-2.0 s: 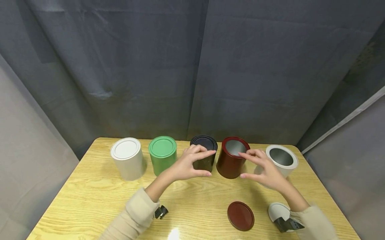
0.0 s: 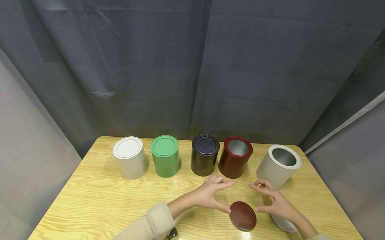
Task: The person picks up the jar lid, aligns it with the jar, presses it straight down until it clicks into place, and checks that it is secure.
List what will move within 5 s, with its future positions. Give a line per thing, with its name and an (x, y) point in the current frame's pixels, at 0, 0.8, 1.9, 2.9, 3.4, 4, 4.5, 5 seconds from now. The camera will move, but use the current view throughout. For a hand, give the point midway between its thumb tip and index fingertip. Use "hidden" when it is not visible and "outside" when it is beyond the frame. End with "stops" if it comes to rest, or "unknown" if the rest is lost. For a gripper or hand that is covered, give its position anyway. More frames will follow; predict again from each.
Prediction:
left hand: (238, 194) (238, 202) (239, 207) (240, 207) (240, 209) (241, 209) (240, 206) (240, 205)
right hand: (255, 195) (252, 207) (252, 212) (251, 211) stops

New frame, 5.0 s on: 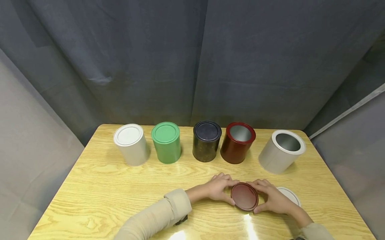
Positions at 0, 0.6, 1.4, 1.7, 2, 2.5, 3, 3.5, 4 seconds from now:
dark red lid: (245, 197) (246, 194) (246, 189) (245, 186) (245, 182) (245, 176) (245, 170) (244, 164) (244, 159)
left hand: (242, 191) (243, 188) (243, 184) (241, 180) (242, 177) (241, 171) (241, 165) (241, 159) (240, 154)
right hand: (253, 194) (253, 193) (255, 188) (254, 185) (254, 181) (254, 175) (254, 169) (254, 163) (254, 158)

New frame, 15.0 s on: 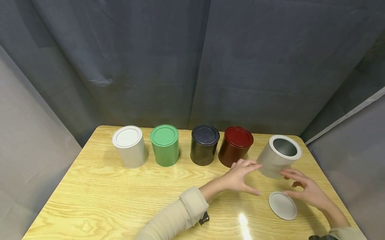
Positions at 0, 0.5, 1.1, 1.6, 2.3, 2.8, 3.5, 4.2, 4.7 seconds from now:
left hand: (265, 178) (266, 180) (269, 188) (271, 190) (273, 196) (273, 198) (274, 197) (275, 194) (275, 192)
right hand: (285, 180) (289, 187) (290, 193) (288, 197) (287, 201) (285, 200) (286, 201) (287, 199) (287, 197)

